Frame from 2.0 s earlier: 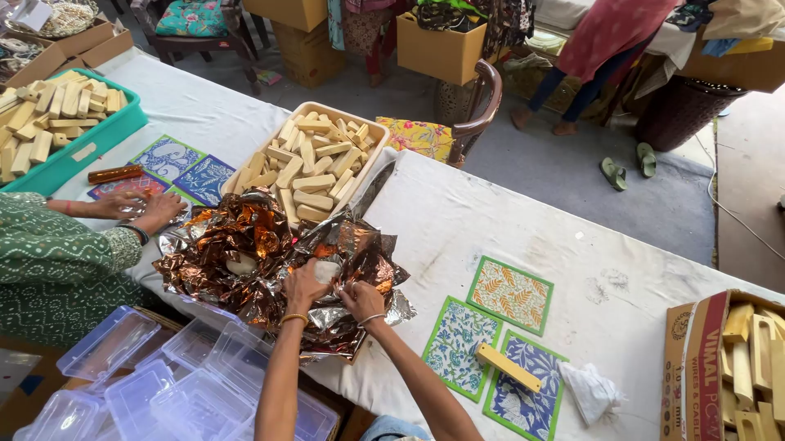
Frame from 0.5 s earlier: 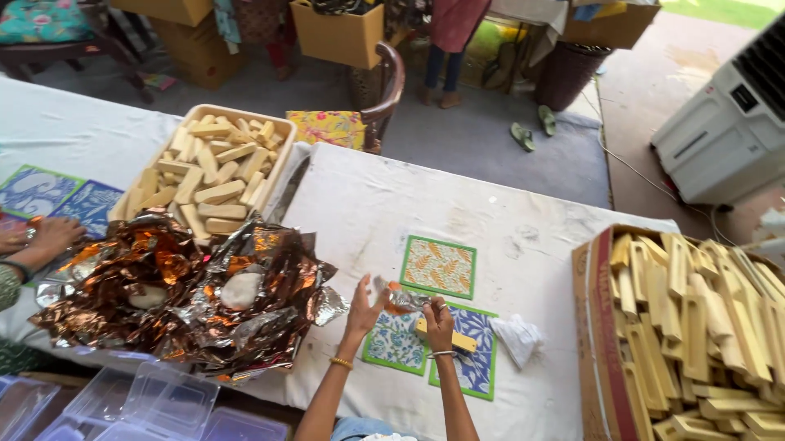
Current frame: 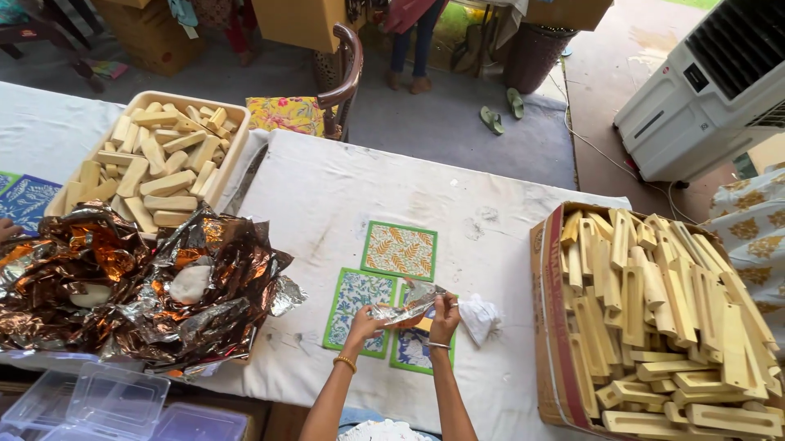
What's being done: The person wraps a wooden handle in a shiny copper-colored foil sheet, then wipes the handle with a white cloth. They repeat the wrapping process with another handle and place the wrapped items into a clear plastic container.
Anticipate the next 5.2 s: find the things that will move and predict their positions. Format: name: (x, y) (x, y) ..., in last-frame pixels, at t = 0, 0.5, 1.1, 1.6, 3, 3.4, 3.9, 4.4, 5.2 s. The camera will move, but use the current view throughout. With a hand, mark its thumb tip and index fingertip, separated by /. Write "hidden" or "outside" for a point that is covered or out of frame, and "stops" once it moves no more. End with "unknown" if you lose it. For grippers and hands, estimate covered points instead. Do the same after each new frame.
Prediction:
copper and silver foil sheet: (410, 307) (401, 301) (400, 304) (380, 311) (387, 344) (359, 337) (373, 348) (393, 359) (391, 365)
wooden handle: (423, 323) (423, 323) (423, 323) (423, 323) (423, 323) (407, 323) (424, 311) (398, 321) (390, 308)
left hand: (390, 323)/(381, 309) (359, 320)/(359, 315) (378, 323)/(371, 314) (348, 313)/(350, 323) (364, 320)/(360, 324) (334, 320)/(325, 323) (350, 317)/(348, 322) (375, 320)/(369, 315) (383, 331)/(358, 305)
right hand: (439, 296)/(440, 295) (438, 310)/(436, 309) (425, 304)/(428, 307) (418, 305)/(420, 305) (415, 313)/(432, 315) (410, 334)/(414, 313) (431, 325)/(438, 310) (410, 337)/(414, 317) (411, 316)/(410, 302)

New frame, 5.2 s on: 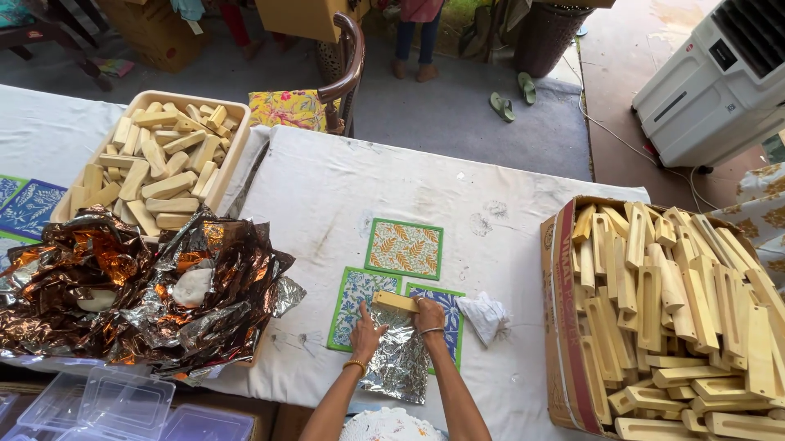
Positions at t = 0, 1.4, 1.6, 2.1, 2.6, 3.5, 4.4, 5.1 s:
left hand: (388, 325)/(363, 299) (399, 304)/(393, 291) (399, 307)/(393, 296) (392, 320)/(390, 299) (389, 317)/(383, 302) (391, 320)/(386, 302) (395, 319)/(387, 308) (395, 327)/(390, 313)
right hand: (416, 310)/(414, 296) (405, 311)/(410, 297) (406, 313)/(410, 299) (402, 320)/(409, 301) (409, 323)/(413, 305) (408, 320)/(414, 309) (405, 322)/(416, 317) (407, 328)/(413, 312)

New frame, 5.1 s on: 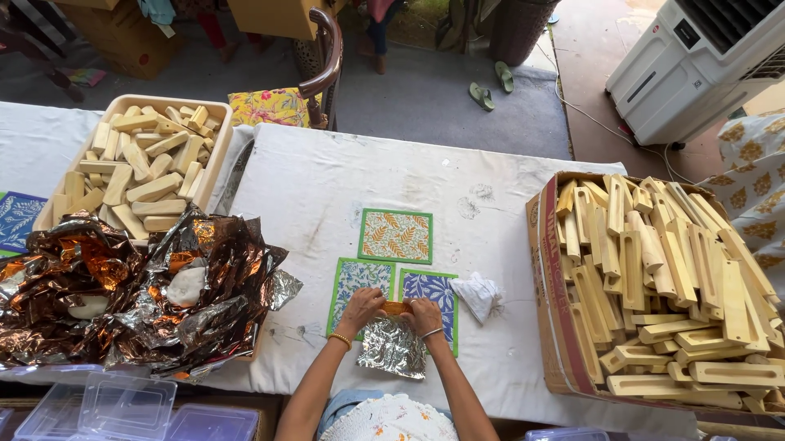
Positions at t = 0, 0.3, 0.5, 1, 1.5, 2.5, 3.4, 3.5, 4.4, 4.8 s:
copper and silver foil sheet: (392, 342) (393, 343) (390, 342) (392, 339) (391, 336) (394, 315) (390, 317) (392, 316) stops
left hand: (387, 314)/(382, 301) (385, 317)/(382, 302) (383, 315)/(385, 298) (386, 322)/(381, 303) (394, 331)/(379, 307) (383, 296)/(383, 281) (383, 305)/(383, 292) (384, 304)/(384, 290) (396, 304)/(388, 288) (393, 308)/(387, 291)
right hand: (399, 314)/(404, 299) (399, 317)/(405, 303) (397, 318)/(404, 304) (398, 322)/(405, 307) (402, 322)/(405, 305) (403, 298)/(404, 281) (399, 308)/(404, 290) (399, 307)/(404, 290) (403, 308)/(406, 293) (399, 308)/(406, 297)

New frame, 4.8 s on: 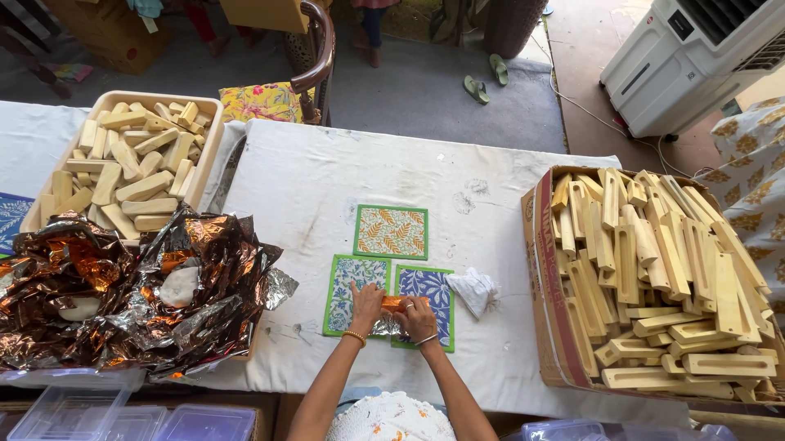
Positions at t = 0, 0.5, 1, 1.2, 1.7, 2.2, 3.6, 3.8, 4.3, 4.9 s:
copper and silver foil sheet: (390, 315) (392, 315) (388, 317) (386, 316) (385, 312) (386, 316) (382, 320) (393, 304) (437, 274) (467, 254)
left hand: (389, 311)/(384, 294) (383, 317)/(381, 305) (384, 327)/(362, 289) (385, 332)/(363, 291) (379, 315)/(366, 294) (368, 318)/(375, 304) (381, 335)/(376, 309) (379, 332)/(372, 292) stops
right hand: (396, 312)/(402, 300) (396, 316)/(403, 298) (397, 317)/(404, 300) (396, 319)/(404, 303) (395, 320)/(403, 303) (390, 327)/(401, 309) (391, 332)/(395, 316) (399, 321)/(405, 304) (435, 288)/(449, 274) (460, 265)/(476, 258)

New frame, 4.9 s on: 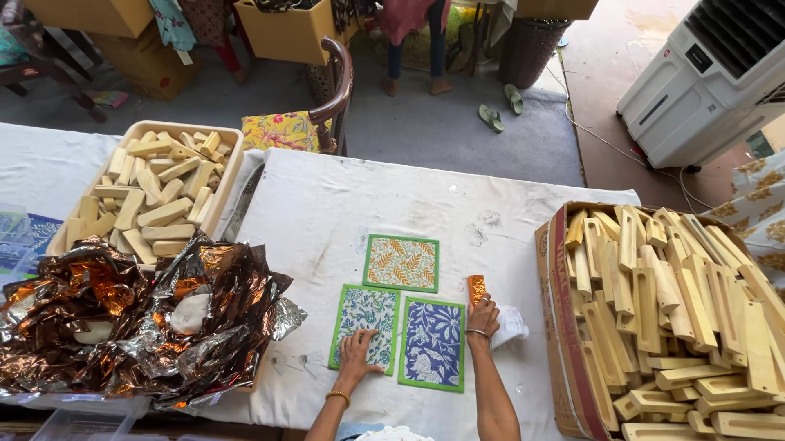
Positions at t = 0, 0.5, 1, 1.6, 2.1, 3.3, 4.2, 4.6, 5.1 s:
grooved wooden handle: hidden hidden (642, 297) (435, 336) (370, 331) (367, 339) (371, 339) (395, 323) (396, 327)
grooved wooden handle: hidden hidden hidden hidden (646, 280) (439, 311) (428, 309) stops
white cloth: (509, 325) (509, 325) (509, 325) (509, 325) (509, 325) (509, 325) (498, 321) (488, 345) (451, 343)
left hand: (383, 373)/(377, 328) (379, 371)/(370, 324) (380, 369)/(372, 319) (453, 352)/(458, 338) (383, 340)/(384, 338) (380, 351)/(380, 344) (384, 352)/(383, 341) (397, 338)/(393, 330) (387, 337)/(383, 327)
right hand: (469, 302)/(486, 295) (524, 300)/(547, 290) (634, 311)/(652, 306) (456, 345)/(459, 339) (604, 293)/(625, 285) (464, 308)/(470, 305) (484, 337)/(486, 316) (481, 363)/(487, 342) (464, 335)/(473, 328)

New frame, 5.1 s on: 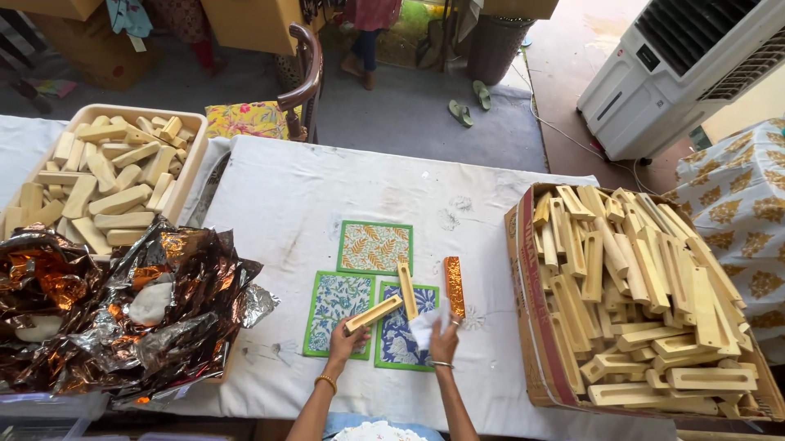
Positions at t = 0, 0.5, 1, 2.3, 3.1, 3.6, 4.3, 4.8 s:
white cloth: (428, 326) (398, 309) (382, 306) (388, 307) (362, 323) (392, 310) (393, 306) (371, 322)
right hand: (440, 317)/(448, 310) (395, 313)/(401, 297) (379, 323)/(378, 309) (390, 316)/(382, 301) (373, 319)/(367, 314) (400, 308)/(393, 301) (399, 312)/(389, 306) (386, 322)/(374, 315)

